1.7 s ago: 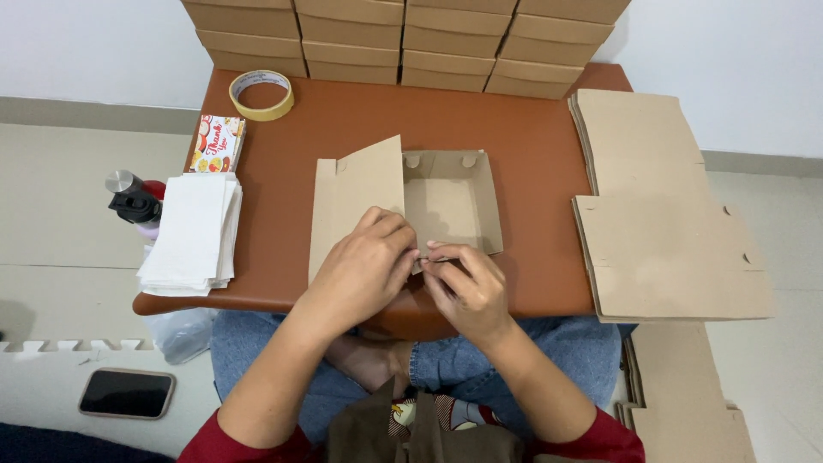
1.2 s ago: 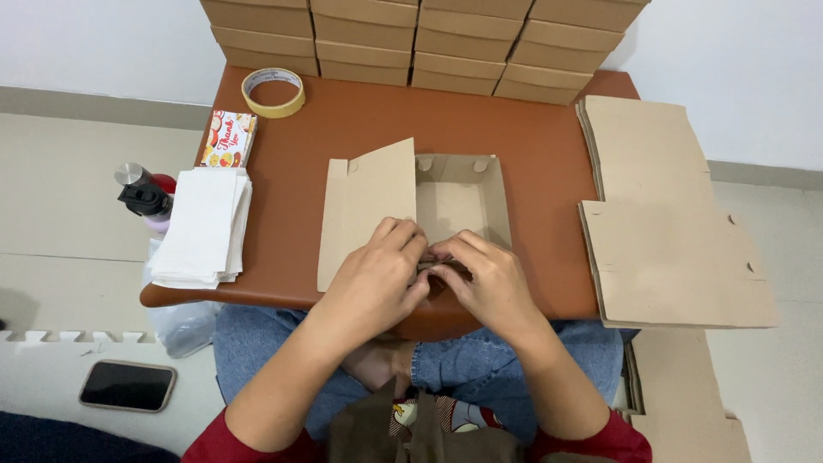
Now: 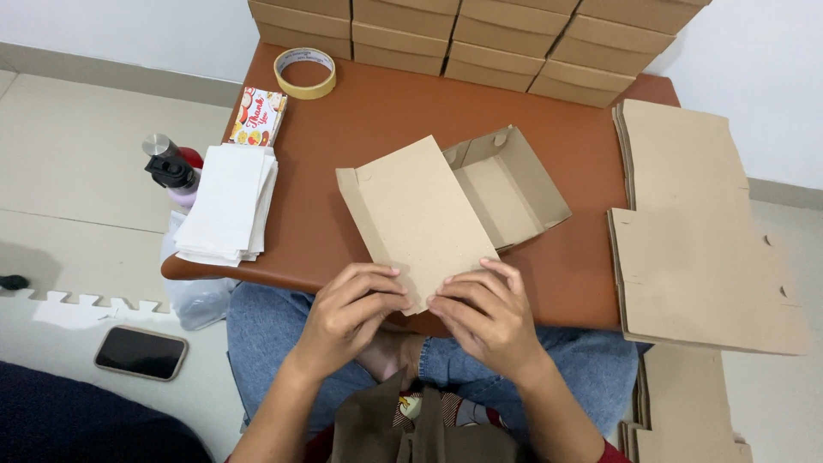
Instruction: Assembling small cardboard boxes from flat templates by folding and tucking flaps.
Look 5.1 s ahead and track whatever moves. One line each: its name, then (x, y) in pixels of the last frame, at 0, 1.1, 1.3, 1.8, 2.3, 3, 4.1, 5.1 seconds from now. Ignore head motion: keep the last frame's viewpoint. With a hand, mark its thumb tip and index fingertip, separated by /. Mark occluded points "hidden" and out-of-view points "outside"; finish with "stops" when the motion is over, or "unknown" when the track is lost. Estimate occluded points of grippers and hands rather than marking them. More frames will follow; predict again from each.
brown cardboard box with hinged lid: (453, 212) (454, 213) (454, 212) (448, 209) (450, 210) (446, 210) (434, 197) (470, 196)
left hand: (400, 298)/(408, 301) (397, 283)/(410, 278) (398, 288)/(413, 281) (402, 283)/(410, 271) (398, 278)/(402, 253) (398, 285)/(402, 256) (422, 297)/(427, 272) (501, 291)/(511, 258)
right hand: (434, 305)/(433, 306) (423, 296)/(425, 304) (420, 290)/(422, 302) (417, 286)/(422, 295) (413, 283)/(420, 298) (413, 281)/(420, 296) (437, 290)/(429, 292) (535, 295)/(531, 269)

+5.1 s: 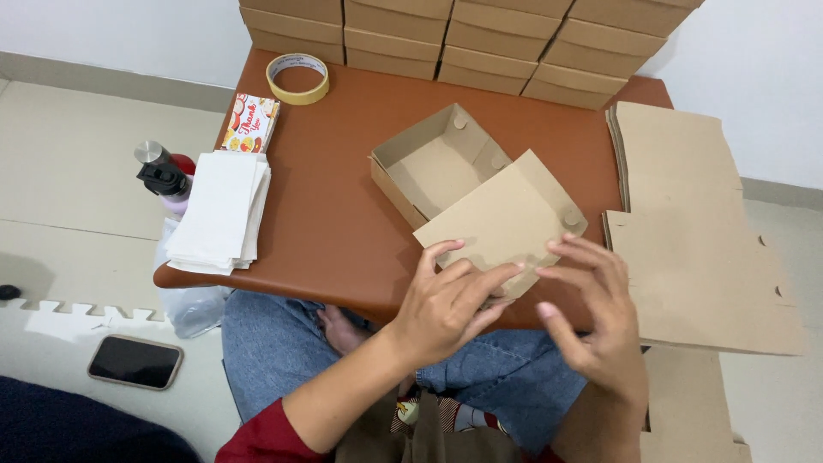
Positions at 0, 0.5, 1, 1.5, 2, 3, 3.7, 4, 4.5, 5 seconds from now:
left hand: (506, 296)/(517, 263) (493, 294)/(495, 292) (498, 295)/(493, 301) (498, 301)/(495, 309) (495, 299)/(495, 308) (496, 294)/(492, 305) (509, 294)/(500, 301) (503, 292)/(516, 290) (506, 265)/(500, 243) (461, 304)/(455, 293)
right hand: (539, 300)/(537, 274) (517, 284)/(528, 287) (508, 291)/(515, 286) (511, 300)/(510, 296) (510, 296)/(514, 291) (507, 297)/(507, 287) (518, 287)/(510, 279) (524, 279)/(516, 277) (546, 286)/(540, 272) (596, 188)/(590, 187)

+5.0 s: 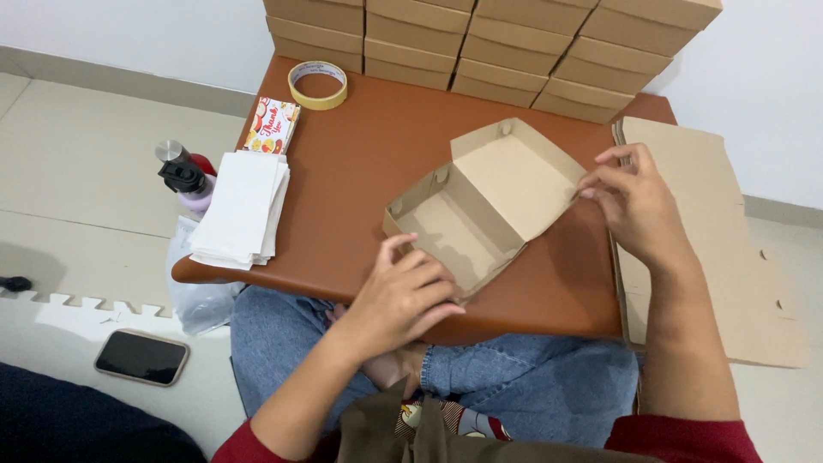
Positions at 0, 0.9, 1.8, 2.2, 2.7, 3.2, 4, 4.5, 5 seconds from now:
brown cardboard box with hinged lid: (486, 206) (475, 195) (475, 195) (475, 195) (475, 195) (475, 195) (473, 187) (477, 189) (479, 190)
white paper napkin: (238, 206) (238, 206) (245, 211) (422, 231) (463, 233) (462, 242) stops
left hand: (462, 308)/(457, 297) (411, 266)/(408, 238) (266, 259)/(228, 216) (387, 234)/(389, 223) (429, 209)/(452, 186) (443, 203)/(456, 199) (410, 154)/(411, 140) (406, 164)/(407, 148) (408, 165)/(409, 154)
right hand: (591, 195)/(584, 194) (492, 273)/(502, 239) (268, 247)/(256, 246) (470, 240)/(517, 202) (504, 233)/(500, 239) (477, 243)/(481, 238) (538, 181)/(553, 148) (540, 186)/(562, 144) (531, 191)/(533, 176)

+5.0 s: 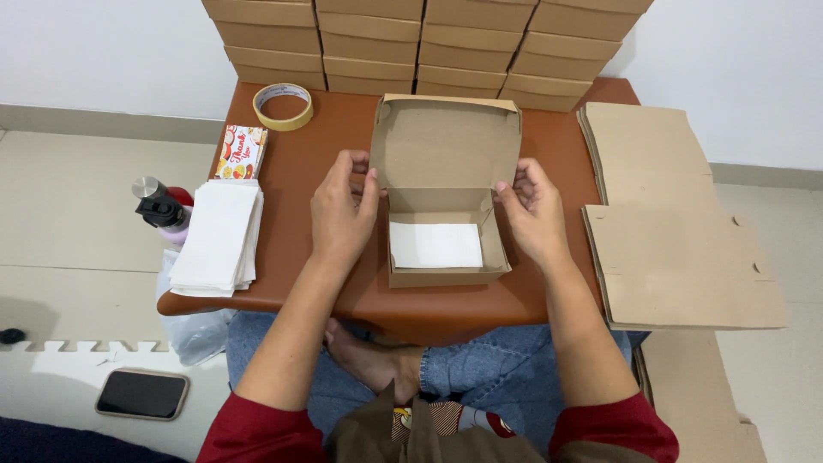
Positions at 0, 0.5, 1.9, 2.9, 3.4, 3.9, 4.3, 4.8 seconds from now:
brown cardboard box with hinged lid: (446, 190) (454, 210) (435, 239) (437, 238) (470, 230) (668, 145) (662, 94) (662, 78)
left hand: (370, 173)/(370, 162) (379, 195)/(372, 191) (380, 281)/(387, 253) (393, 290)/(387, 269) (417, 274)/(418, 259) (607, 171)/(610, 158) (600, 131)/(609, 127) (592, 123)/(612, 107)
right hand: (500, 185)/(500, 170) (499, 193)/(506, 178) (487, 289)/(490, 250) (476, 286)/(485, 255) (508, 276)/(513, 253) (685, 198)/(704, 175) (671, 144)/(685, 129) (678, 126)/(681, 90)

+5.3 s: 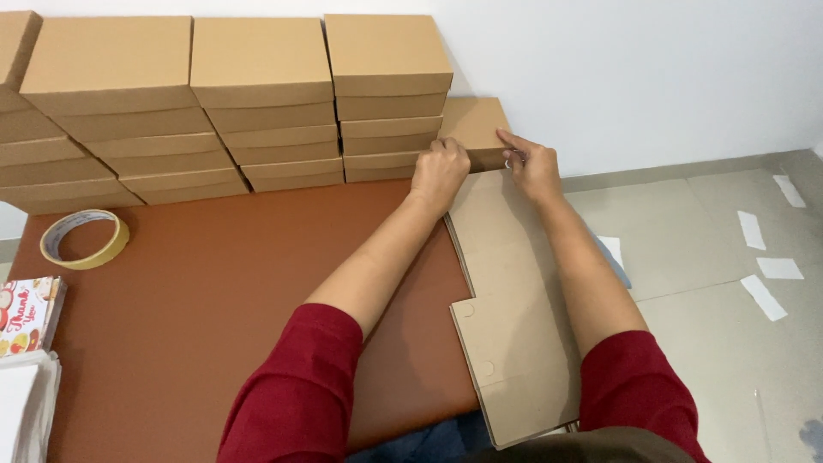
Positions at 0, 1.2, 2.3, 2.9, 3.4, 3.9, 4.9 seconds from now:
brown cardboard box with hinged lid: (473, 129) (459, 140) stops
flat cardboard box template: (512, 293) (512, 293) (517, 303) (519, 313) (518, 305) (522, 291) (263, 421)
left hand: (445, 152)/(448, 151) (499, 407)/(490, 342) (508, 370)/(511, 358) (503, 374)/(504, 373) (505, 341)/(511, 344) (509, 329)/(511, 327) outside
right hand: (509, 152)/(500, 130) (518, 417)/(515, 378) (534, 381)/(526, 380) (532, 389)/(530, 380) (565, 379)/(548, 340) (595, 344)/(604, 326) (524, 389)/(535, 362)

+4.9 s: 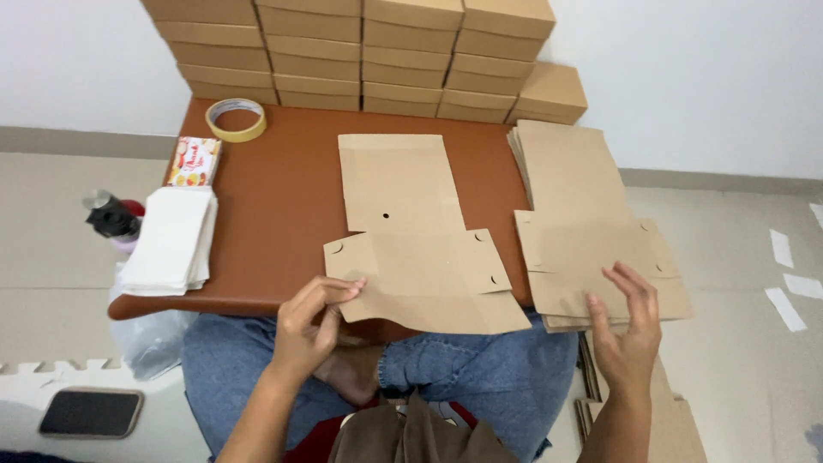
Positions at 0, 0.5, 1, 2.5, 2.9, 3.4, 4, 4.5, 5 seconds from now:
flat cardboard box template: (411, 238) (356, 217) (369, 205) (377, 210) (376, 208) (378, 204) (374, 238) (377, 225) (371, 223)
left hand: (342, 306)/(353, 300) (281, 329)/(298, 293) (302, 259)/(287, 253) (356, 325)/(356, 250) (352, 313)/(335, 252) (364, 299)/(340, 235) (294, 285)/(296, 276) (308, 242)/(277, 212) (294, 246)/(291, 236)
right hand: (592, 296)/(606, 275) (429, 309)/(416, 289) (425, 269)/(429, 246) (396, 311)/(409, 242) (429, 297)/(427, 246) (412, 280)/(428, 235) (480, 285)/(477, 287) (453, 256)/(476, 216) (340, 296)/(325, 262)

